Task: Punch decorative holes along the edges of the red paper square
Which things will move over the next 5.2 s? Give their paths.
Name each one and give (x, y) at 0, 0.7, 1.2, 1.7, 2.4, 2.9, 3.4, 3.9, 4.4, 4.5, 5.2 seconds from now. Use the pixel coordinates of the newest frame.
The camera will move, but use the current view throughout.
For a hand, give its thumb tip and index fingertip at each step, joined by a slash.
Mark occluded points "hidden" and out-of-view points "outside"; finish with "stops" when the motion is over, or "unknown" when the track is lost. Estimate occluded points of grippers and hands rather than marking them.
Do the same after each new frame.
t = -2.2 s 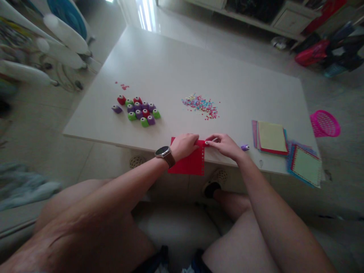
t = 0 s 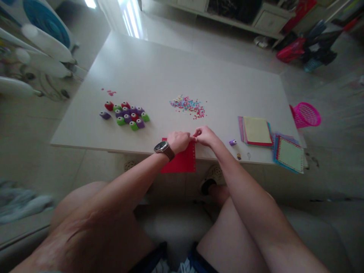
red paper square: (179, 155) (178, 155) (179, 155) (178, 155) (177, 148) (173, 147) (171, 140) (177, 139) stops
red craft punch: (195, 138) (202, 135) (208, 135) (210, 130) stops
purple craft punch: (233, 142) (233, 142) (233, 142) (233, 142) (233, 142) (228, 143) (208, 145) (200, 145) (199, 146) stops
left hand: (194, 138)/(188, 141) (186, 149)/(185, 144) (186, 150)/(186, 145) (186, 151)/(186, 145) (185, 146)/(186, 141) (183, 147)/(184, 140) (187, 154)/(188, 138) (186, 155)/(192, 149) (189, 152)/(190, 155) (189, 151)/(190, 154) (191, 153)/(192, 154)
right hand: (192, 141)/(193, 140) (204, 138)/(200, 136) (209, 138)/(202, 132) (207, 139)/(198, 130) (206, 135)/(201, 134) (229, 146)/(225, 145) (211, 149)/(205, 146) (201, 148)/(198, 145) (201, 149)/(198, 147) (201, 149)/(198, 147) (199, 152)/(196, 149)

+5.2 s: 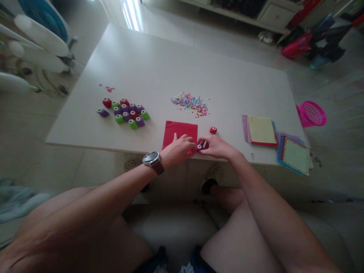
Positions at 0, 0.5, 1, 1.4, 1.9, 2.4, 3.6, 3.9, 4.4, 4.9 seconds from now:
purple craft punch: (199, 147) (198, 151) (197, 151) (197, 150) (197, 150) (197, 151) (204, 145) (204, 143) (212, 140) hidden
left hand: (193, 154)/(194, 154) (189, 150)/(187, 149) (188, 150)/(186, 150) (189, 150)/(186, 149) (189, 150)/(186, 149) (189, 150)/(186, 149) (191, 148)/(186, 148) (185, 148)/(186, 148) stops
right hand: (200, 152)/(198, 149) (197, 151)/(198, 152) (195, 152)/(196, 152) (196, 152)/(196, 152) (196, 151)/(195, 151) (195, 151)/(195, 151) (202, 145)/(203, 144) (204, 146)/(202, 143) (213, 143)/(206, 140) (210, 138)/(203, 129)

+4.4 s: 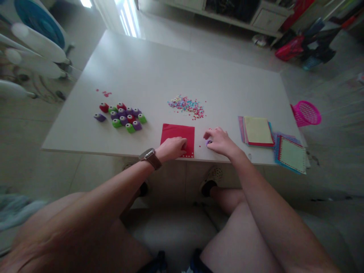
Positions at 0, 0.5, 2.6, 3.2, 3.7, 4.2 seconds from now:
right hand: (210, 144)/(203, 142) (207, 140)/(200, 131) (202, 131)/(196, 128) (193, 136)/(187, 135) (155, 186)/(153, 184) (148, 199)/(148, 197)

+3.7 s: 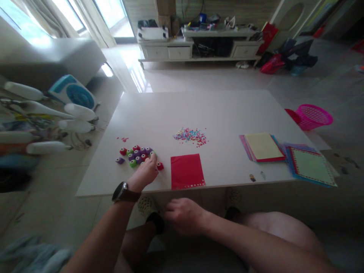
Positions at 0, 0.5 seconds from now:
left hand: (151, 170)/(156, 161) (156, 167)/(162, 165)
right hand: (171, 222)/(170, 221) (166, 240)/(167, 236)

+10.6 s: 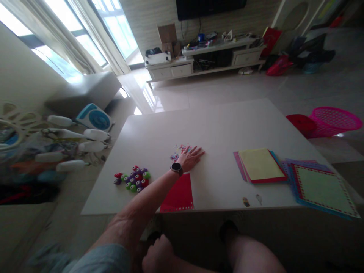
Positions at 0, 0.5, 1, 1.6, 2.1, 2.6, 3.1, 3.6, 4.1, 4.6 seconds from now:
left hand: (200, 159)/(204, 152) (205, 155)/(205, 145) (204, 166)/(204, 154) (196, 166)/(194, 152) (187, 171)/(190, 156) (184, 169)/(186, 153) (128, 250)/(138, 233) unknown

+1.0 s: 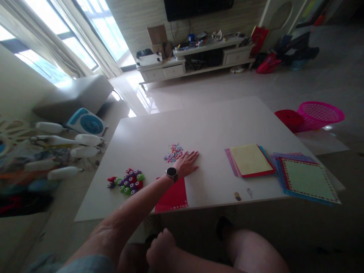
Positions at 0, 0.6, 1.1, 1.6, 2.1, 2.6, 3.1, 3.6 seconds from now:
left hand: (197, 165)/(197, 153) (189, 165)/(187, 152) (181, 171)/(183, 156) (177, 169)/(179, 153) (122, 252)/(132, 235) unknown
right hand: (149, 269)/(153, 254) (144, 267)/(148, 256) (143, 271)/(147, 257) (143, 272)/(148, 255) (155, 269)/(133, 242) (162, 258)/(134, 249) (230, 243)/(199, 229) unknown

